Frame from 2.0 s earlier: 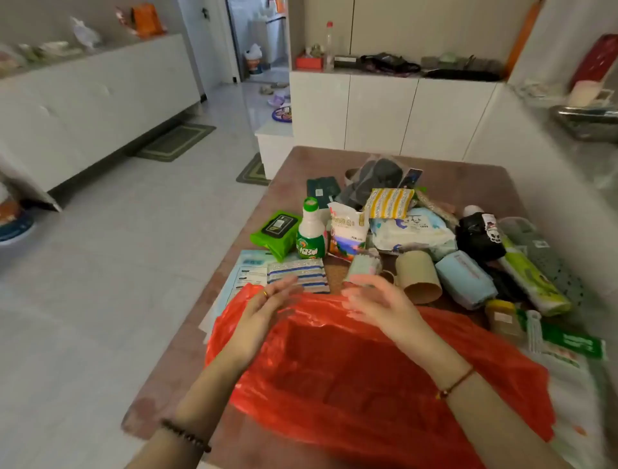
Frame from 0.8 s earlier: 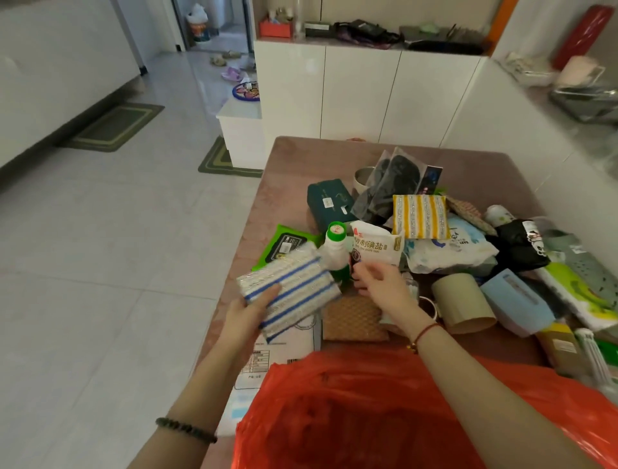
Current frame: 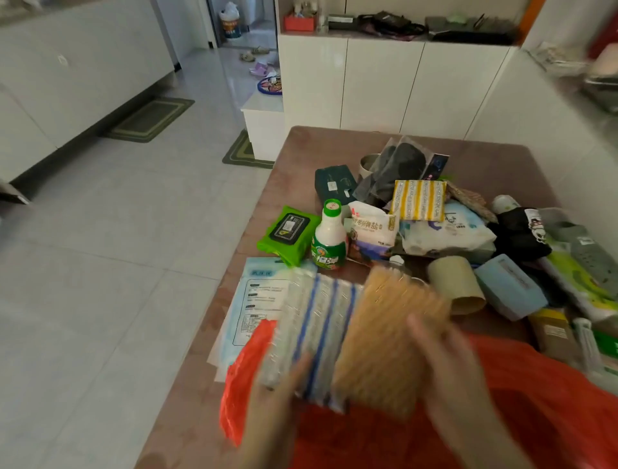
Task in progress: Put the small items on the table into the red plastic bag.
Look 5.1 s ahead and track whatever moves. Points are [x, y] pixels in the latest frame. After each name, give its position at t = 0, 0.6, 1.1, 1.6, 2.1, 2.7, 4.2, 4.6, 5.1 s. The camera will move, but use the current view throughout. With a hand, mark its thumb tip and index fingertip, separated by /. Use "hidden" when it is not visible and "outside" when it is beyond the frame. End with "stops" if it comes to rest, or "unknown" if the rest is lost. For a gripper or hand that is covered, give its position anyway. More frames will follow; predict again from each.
red plastic bag: [406, 425] [439, 405] [391, 394] [391, 394] [391, 394] [421, 416] [417, 374] [412, 408] [420, 411]
blue-striped sponge: [311, 334] [314, 384] [342, 342] stops
orange-tan woven sponge: [391, 340] [349, 383] [335, 389] stops
flat blue-and-white packet with smiley: [261, 308] [261, 308] [269, 311] [256, 324] [215, 206] [374, 452] [442, 417] stops
clear pack of cotton swabs: [396, 266] [396, 266] [396, 266] [396, 266] [396, 266] [396, 266] [401, 281] [412, 386] [292, 365]
left hand: [317, 355]/[297, 324] [276, 343]/[271, 313] [234, 314]/[235, 314] [246, 332]/[243, 327] [206, 255]/[206, 236] [318, 318]/[314, 312] [402, 272]/[391, 267] [336, 353]/[349, 313] [313, 306]/[314, 302]
right hand: [423, 336]/[394, 302] [350, 358]/[366, 337] [301, 280]/[307, 266] [280, 314]/[291, 315] [258, 236]/[259, 214] [431, 445]/[409, 430] [394, 282]/[415, 254] [413, 390]/[417, 325] [295, 354]/[302, 334]

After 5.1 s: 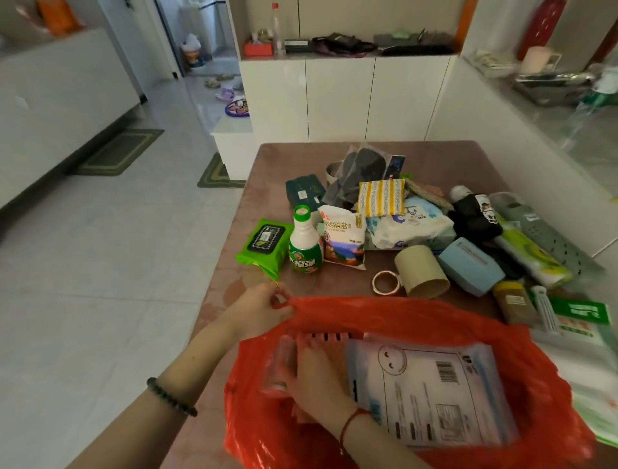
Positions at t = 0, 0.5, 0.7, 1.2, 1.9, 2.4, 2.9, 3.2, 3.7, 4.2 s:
red plastic bag: [401, 387] [387, 358] [387, 358] [415, 354] [424, 346] [419, 343] [408, 346] [414, 338] [413, 338] [411, 334]
beige mug with ring handle: [421, 271] [416, 266] [416, 267] [417, 346] [347, 314] stops
light blue cup: [470, 266] [470, 266] [470, 266] [470, 266] [467, 264] [481, 264] [394, 313] [400, 318] stops
small jar with yellow lid: [515, 303] [515, 303] [515, 303] [515, 303] [515, 303] [515, 303] [515, 303] [515, 303] [523, 265] [453, 301]
left hand: [293, 305]/[293, 301] [394, 264]/[385, 245] [421, 313]/[412, 279] [382, 267]/[393, 261] [386, 276]/[395, 269] [392, 270]/[393, 269] [389, 261]/[394, 272] [380, 258]/[385, 271] [399, 265]/[399, 255] [402, 250]/[412, 254]
right hand: [281, 353]/[286, 334] [406, 275]/[428, 251] [399, 280]/[433, 253] [431, 361]/[417, 319] [465, 252]/[481, 229] [482, 307]/[503, 226] [400, 329]/[392, 280] [500, 266]/[494, 250] [504, 276]/[519, 245] [449, 317]/[450, 275]

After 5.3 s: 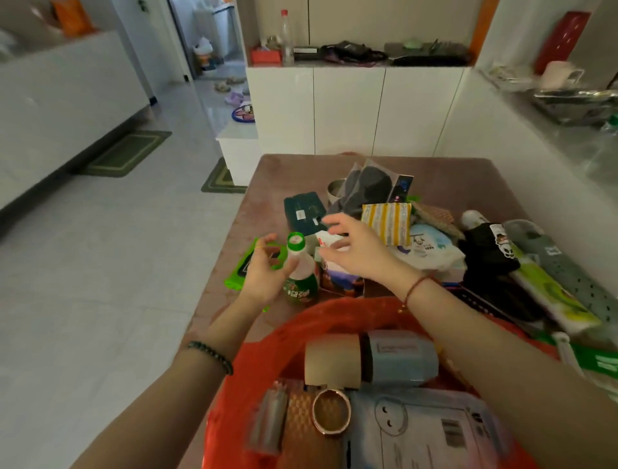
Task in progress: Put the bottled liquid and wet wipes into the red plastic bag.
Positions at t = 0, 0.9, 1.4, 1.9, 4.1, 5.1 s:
red plastic bag: [377, 392] [380, 418] [379, 429] [363, 428] stops
white bottle with green cap: [299, 270] [286, 354] [283, 350] [293, 344] stops
green wet wipes pack: [251, 265] [251, 265] [251, 265] [251, 265] [278, 441] [282, 429]
white printed salt bag: [340, 268] [340, 268] [340, 268] [340, 268] [340, 268] [403, 318]
left hand: [298, 254]/[278, 235] [267, 324]/[266, 323] [257, 320]/[259, 323] [226, 256]/[242, 265] [265, 448]/[280, 431] [402, 341]/[393, 326]
right hand: [315, 251]/[320, 219] [283, 321]/[286, 296] [274, 350]/[270, 329] [276, 241]/[284, 240] [334, 366]/[334, 375] [411, 276]/[416, 263]

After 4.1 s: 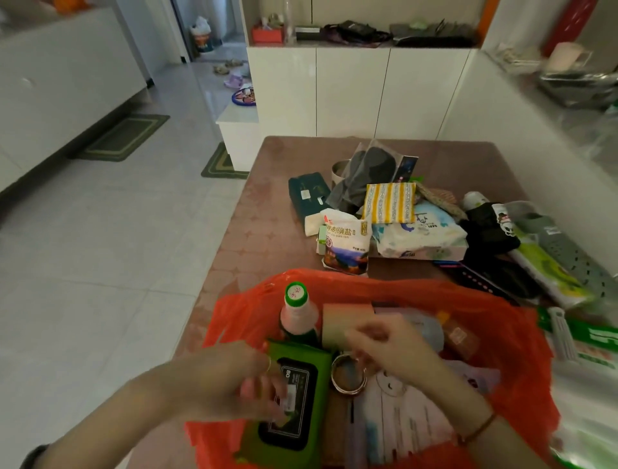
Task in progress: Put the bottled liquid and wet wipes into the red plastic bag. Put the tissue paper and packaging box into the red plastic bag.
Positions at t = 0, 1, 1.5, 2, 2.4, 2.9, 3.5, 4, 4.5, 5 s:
white printed salt bag: [347, 244] [411, 285] [408, 417] [381, 395] [377, 374] stops
yellow-striped sponge: [389, 203] [389, 203] [389, 203] [389, 203] [389, 203] [376, 203] [405, 193] [368, 190] [406, 219] [382, 342]
beige-brown woven sponge: [439, 200] [439, 200] [439, 200] [439, 200] [439, 200] [439, 200] [439, 200] [429, 196] [453, 214] [423, 365]
left hand: [281, 401]/[293, 387] [410, 303]/[401, 291] outside/[401, 441] outside [400, 213]/[380, 207] [383, 190]/[347, 205] [412, 188]/[394, 181] [374, 181]/[360, 183] [427, 203]/[418, 187] [443, 377]/[406, 328]
right hand: [342, 331]/[343, 339] [420, 242]/[425, 230] [397, 410]/[406, 391] [380, 400]/[381, 383] [430, 233]/[437, 241] [422, 218]/[440, 214] [410, 175]/[406, 173] [441, 213]/[429, 187] [467, 215]/[478, 184] [473, 451]/[463, 454]

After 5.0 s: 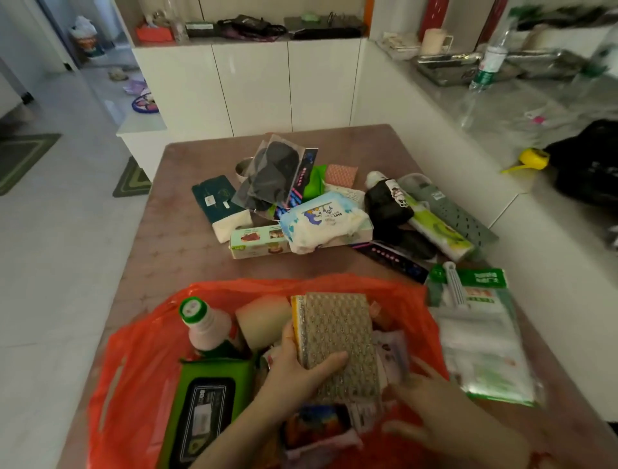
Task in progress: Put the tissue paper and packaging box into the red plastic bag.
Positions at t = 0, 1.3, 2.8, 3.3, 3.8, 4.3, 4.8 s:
red plastic bag: [275, 377] [275, 377] [275, 377] [275, 377] [275, 377] [300, 401] [301, 390]
yellow-striped sponge: [300, 334] [374, 359] stops
beige-brown woven sponge: [339, 345] [398, 362] stops
blue-and-white baby wipes pack: [324, 221] [322, 219] [287, 366] stops
long light green food wrap box: [288, 241] [288, 241] [280, 234] [293, 239] [277, 259] [228, 428] [306, 445]
left hand: [346, 354]/[314, 315] [312, 225]/[299, 230] [255, 214]/[243, 191] [248, 246]/[245, 227] [189, 401]/[212, 380] outside outside
right hand: [376, 414]/[378, 417] [340, 212]/[356, 209] [309, 227]/[310, 198] [329, 237]/[323, 215] [332, 327]/[327, 276] outside/[287, 442] outside/[345, 428]

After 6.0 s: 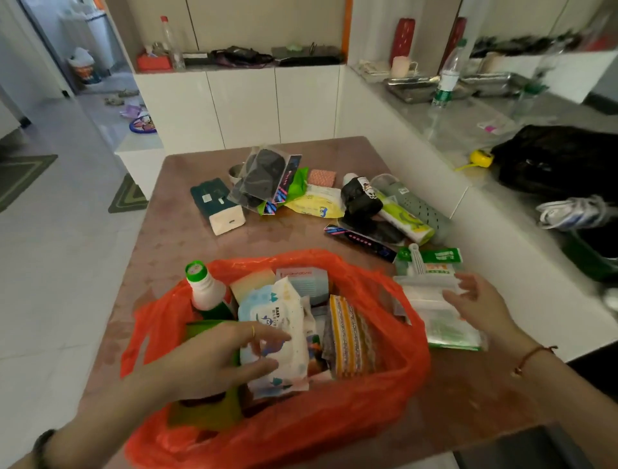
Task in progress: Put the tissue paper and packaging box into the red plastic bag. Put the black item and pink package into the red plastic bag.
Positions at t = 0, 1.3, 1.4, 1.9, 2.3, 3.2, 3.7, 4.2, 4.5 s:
red plastic bag: [280, 358] [280, 358] [287, 343] [290, 314] [295, 272] [284, 314] [293, 312] [316, 298] [312, 295]
white lint roller with clear cover: [426, 292] [340, 364] [349, 363] [348, 345] [343, 340] stops
black bundle with panda label: [360, 198] [360, 198] [360, 198] [360, 198] [360, 196] [312, 251] [352, 272] [362, 259] [362, 259]
left hand: [283, 366]/[297, 341] [339, 373]/[348, 310] [343, 376]/[355, 316] [339, 339]/[356, 304] [330, 230]/[332, 210] [297, 223]/[298, 226] [309, 226]/[313, 223] [324, 230]/[327, 229] [329, 237]/[331, 234]
right hand: [442, 293]/[451, 277] [339, 309]/[351, 273] [367, 302]/[383, 266] [388, 283]/[380, 270] [354, 207]/[367, 182] [316, 267]/[321, 227] [354, 273]/[367, 255] [408, 229]/[419, 227] [414, 177]/[407, 182]

